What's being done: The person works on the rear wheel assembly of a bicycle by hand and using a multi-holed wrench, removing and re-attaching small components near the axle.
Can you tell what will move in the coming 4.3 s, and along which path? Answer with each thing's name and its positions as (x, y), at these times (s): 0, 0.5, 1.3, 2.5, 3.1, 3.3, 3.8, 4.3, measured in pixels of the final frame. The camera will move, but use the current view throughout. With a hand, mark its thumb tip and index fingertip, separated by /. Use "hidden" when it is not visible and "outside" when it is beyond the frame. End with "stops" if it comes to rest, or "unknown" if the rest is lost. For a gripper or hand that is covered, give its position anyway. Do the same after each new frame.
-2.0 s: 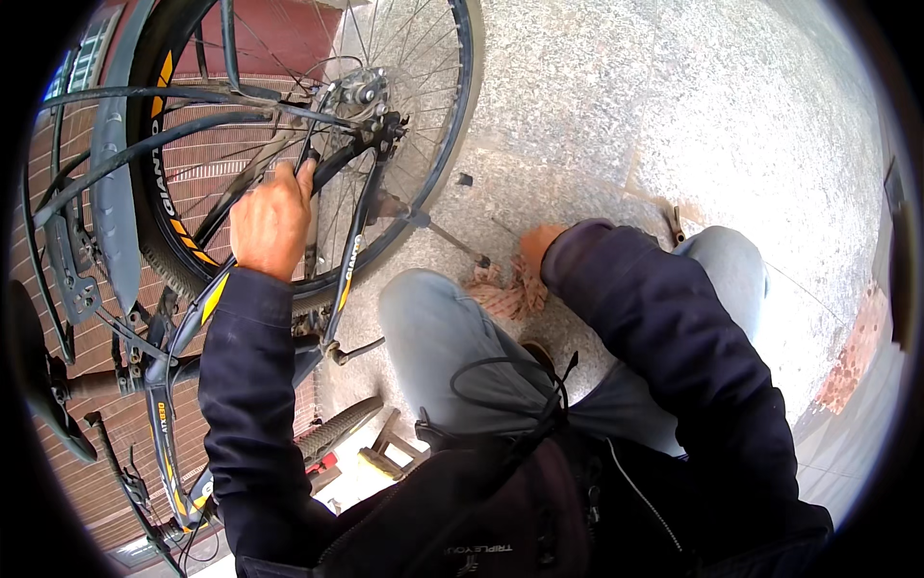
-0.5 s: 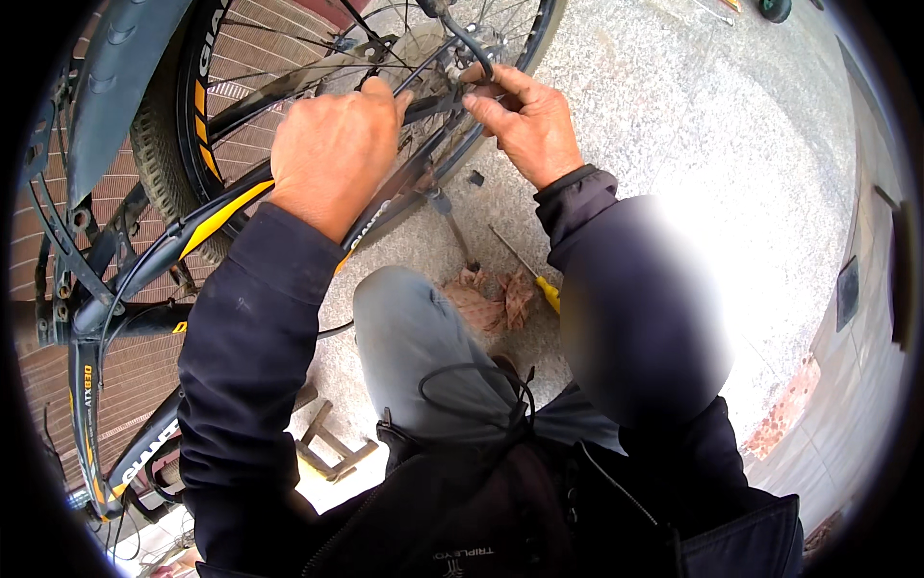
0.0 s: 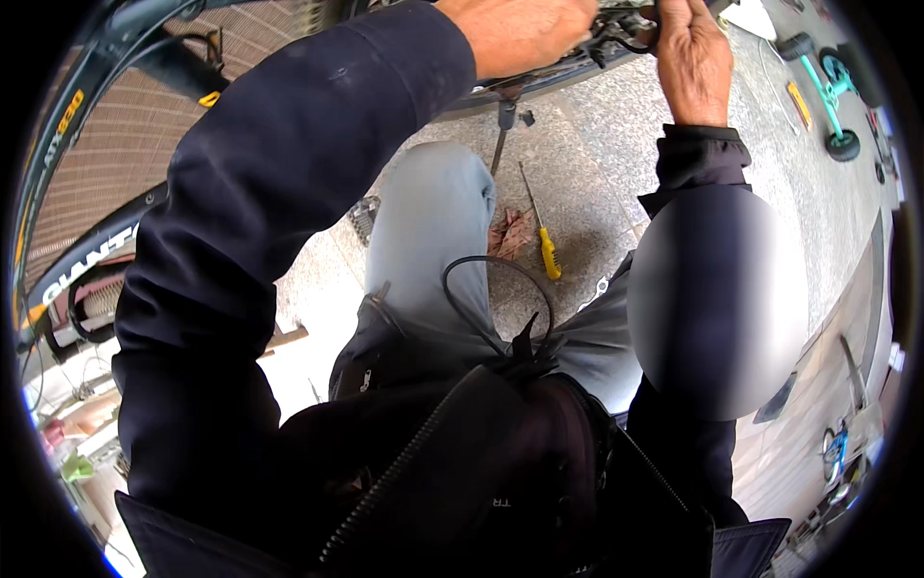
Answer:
black and yellow Giant bicycle: (217, 94) (312, 138) (293, 58) (424, 40) outside outside outside outside
small metal bolt: hidden hidden hidden hidden hidden (634, 303) (606, 64) (619, 45)
left hand: (587, 31)/(564, 15) (335, 287)/(333, 290) (375, 75)/(379, 40) (487, 8)/outside (478, 8)/outside (487, 5)/outside outside outside
right hand: outside (698, 3)/(669, 28) outside/(644, 39) (649, 268)/(658, 277) (608, 331)/(614, 327) (628, 302)/(630, 304) (613, 72)/(599, 68) (628, 56)/(609, 51)

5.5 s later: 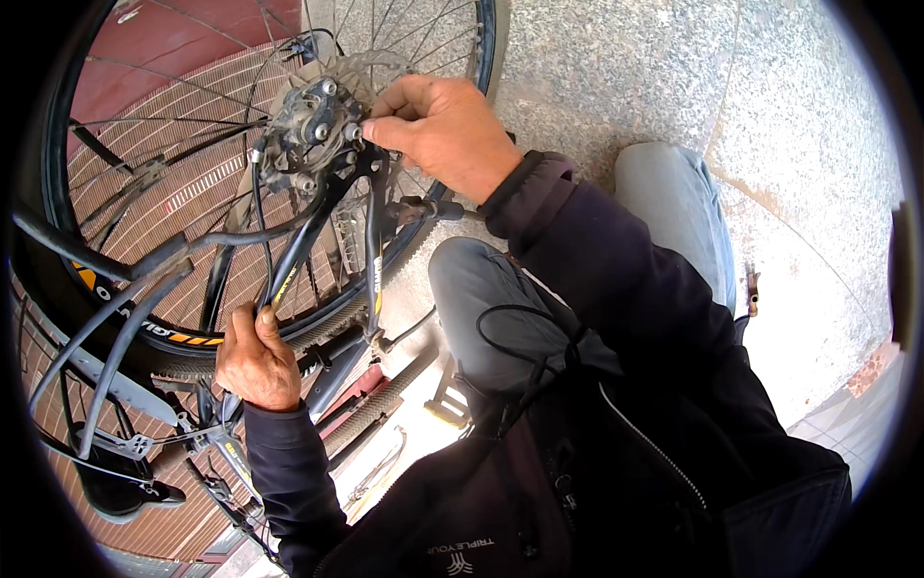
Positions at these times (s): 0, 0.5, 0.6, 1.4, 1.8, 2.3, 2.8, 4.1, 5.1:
black and yellow Giant bicycle: (253, 311) (249, 315) (246, 318) (250, 313) (247, 345) (244, 344) (253, 329) (259, 338) (268, 338)
small metal bolt: (355, 131) (353, 133) (350, 134) (347, 138) (378, 142) (448, 137) (387, 129) hidden hidden
left hand: (262, 306)/(256, 307) (262, 304)/(256, 308) (262, 307)/(255, 311) (256, 309)/(250, 310) (262, 301)/(256, 307) (271, 302)/(261, 313) (278, 298)/(266, 305) (280, 296)/(268, 306) (270, 298)/(263, 304)
right hand: (375, 132)/(383, 128) (369, 143)/(378, 138) (368, 144)/(376, 139) (367, 141)/(371, 140) (387, 147)/(396, 148) (452, 143)/(454, 136) (400, 142)/(401, 120) (516, 104)/(525, 101) (415, 146)/(423, 128)

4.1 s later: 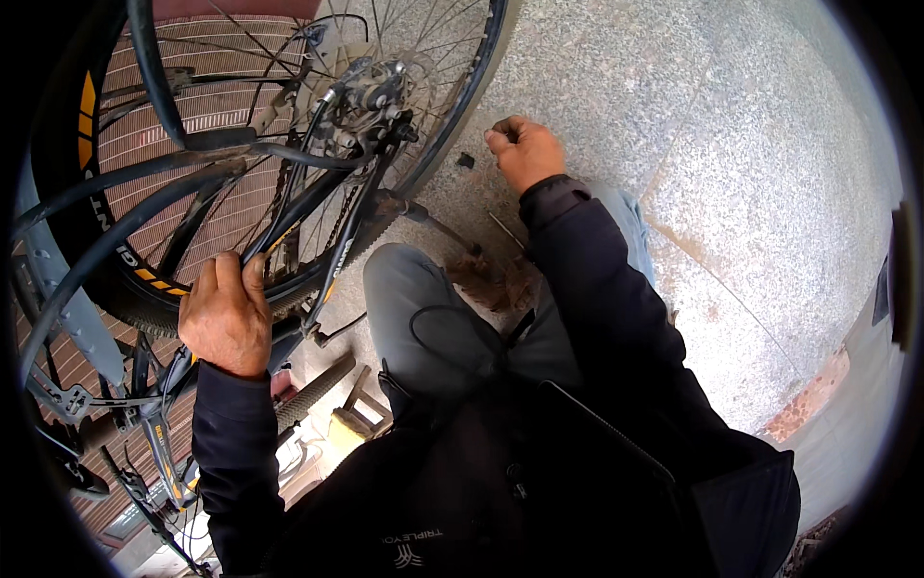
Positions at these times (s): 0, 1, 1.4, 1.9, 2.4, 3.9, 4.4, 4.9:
black and yellow Giant bicycle: (224, 296) (236, 298) (232, 293) (224, 300) (215, 328) (280, 344) (286, 335) (291, 326)
left hand: (255, 256)/(238, 266) (244, 257)/(233, 263) (244, 257)/(232, 264) (252, 252)/(234, 269) (247, 251)/(230, 270) (240, 238)/(218, 254) unknown
right hand: (491, 134)/(497, 134) (407, 149)/(415, 136) (406, 149)/(414, 145) (396, 146)/(414, 147) (455, 178)/(460, 173) (662, 266)/(679, 260) (650, 279)/(679, 265) (649, 282)/(674, 266)

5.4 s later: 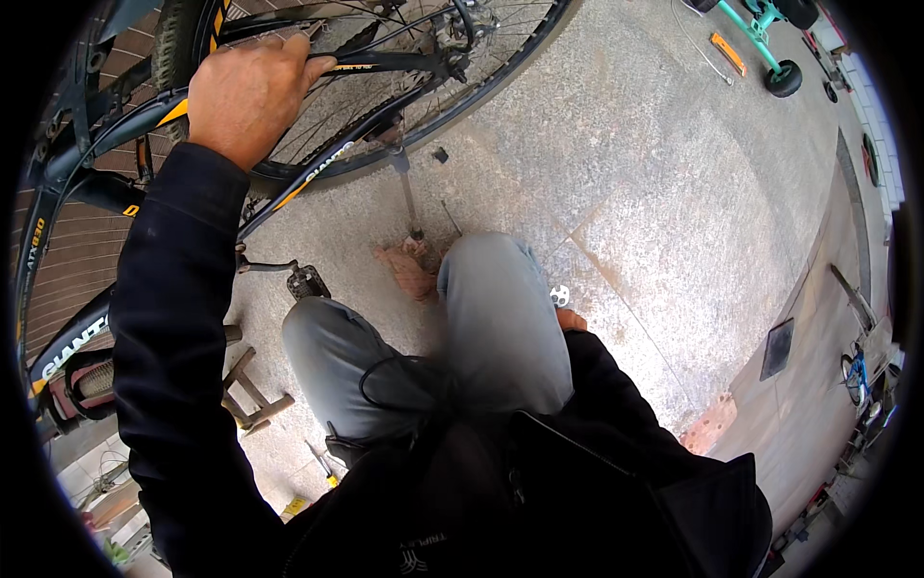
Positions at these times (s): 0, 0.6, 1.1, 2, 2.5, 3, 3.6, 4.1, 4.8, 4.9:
black and yellow Giant bicycle: (180, 181) (158, 186) (156, 184) (95, 249) (95, 249) (95, 249) (86, 183) (167, 139) (219, 140) (223, 146)
silver multi-holed wrench: (559, 299) (555, 294) (548, 254) (496, 64) (545, 131) (566, 193) (473, 114) (479, 98) hidden hidden
left hand: (320, 58)/(283, 63) (324, 54)/(287, 60) (339, 51)/(298, 54) unknown
right hand: (549, 313)/(556, 316) (545, 308)/(563, 301) (564, 297)/(570, 295) (504, 79)/(504, 75) (540, 138)/(534, 134) (561, 199)/(560, 191) (486, 122)/(495, 119) (491, 100)/(483, 110) (507, 114)/(495, 125) (502, 112)/(490, 124)

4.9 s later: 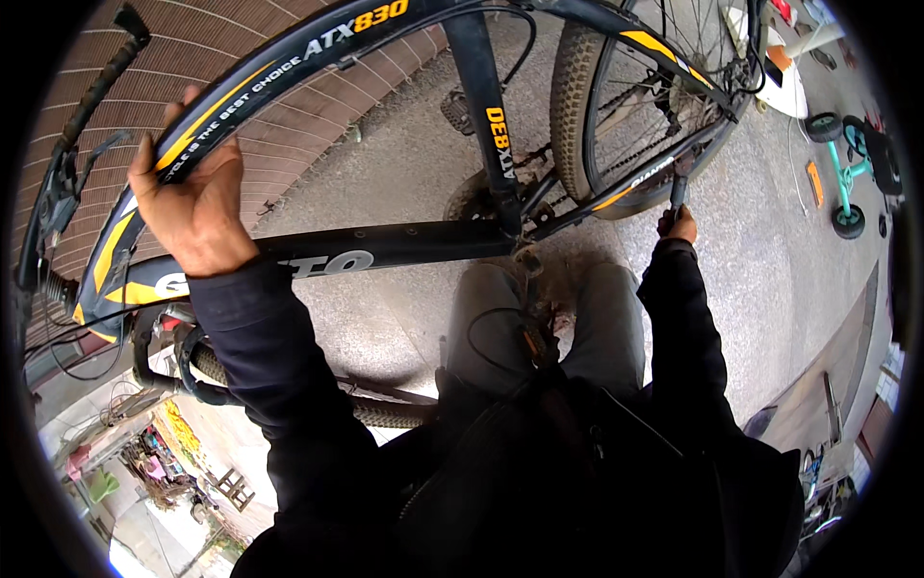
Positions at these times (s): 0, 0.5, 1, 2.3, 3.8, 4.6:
black and yellow Giant bicycle: (491, 144) (486, 140) (541, 91) (403, 175) (415, 171) (391, 179)
silver multi-holed wrench: hidden hidden (595, 101) (561, 97) (584, 112) (579, 95)
left hand: (146, 143)/(168, 110) (143, 135)/(162, 95) (147, 128)/(183, 90) (147, 154)/(169, 87) (142, 197)/(150, 116) (129, 237)/(123, 125)
right hand: (683, 202)/(673, 208) (677, 206)/(665, 206) (601, 127)/(582, 112) (524, 99)/(517, 89) (514, 84)/(517, 92) (505, 74)/(508, 84)

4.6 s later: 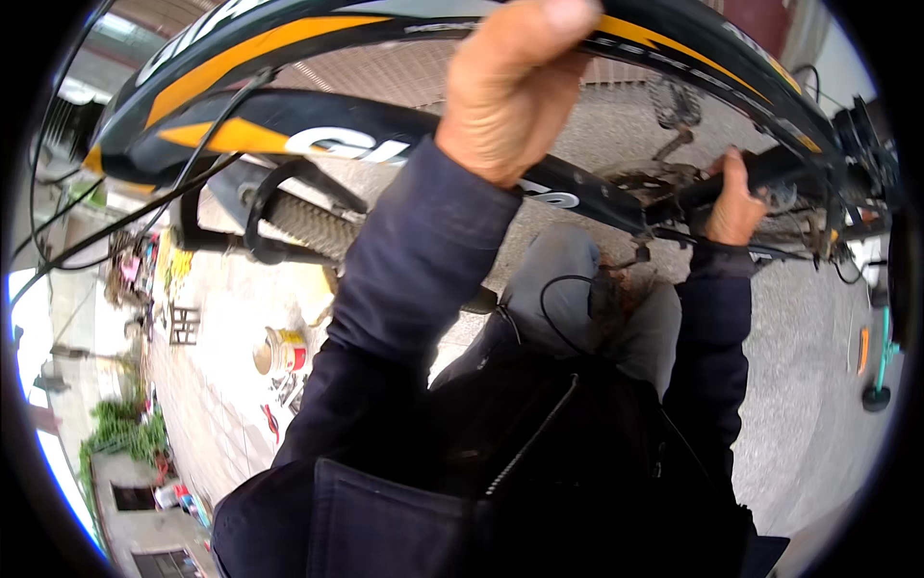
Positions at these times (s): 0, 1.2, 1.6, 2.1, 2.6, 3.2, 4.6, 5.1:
black and yellow Giant bicycle: (621, 173) (609, 192) (652, 197) (732, 185) (769, 199) (703, 188) (549, 124) (546, 114)
silver multi-holed wrench: (770, 198) (768, 198) (768, 196) (735, 166) (759, 193) (746, 179) (713, 276) (715, 310)
left hand: outside (634, 52)/outside (580, 22)/outside (408, 24)/outside (556, 24)/outside (635, 173)/(564, 72) unknown
right hand: (726, 149)/(724, 158) (731, 152)/(721, 162) (730, 153)/(723, 165) (707, 154)/(728, 154) (740, 195)/(752, 163) (720, 165)/(731, 154) (701, 270)/(707, 277) (722, 274)/(727, 278)

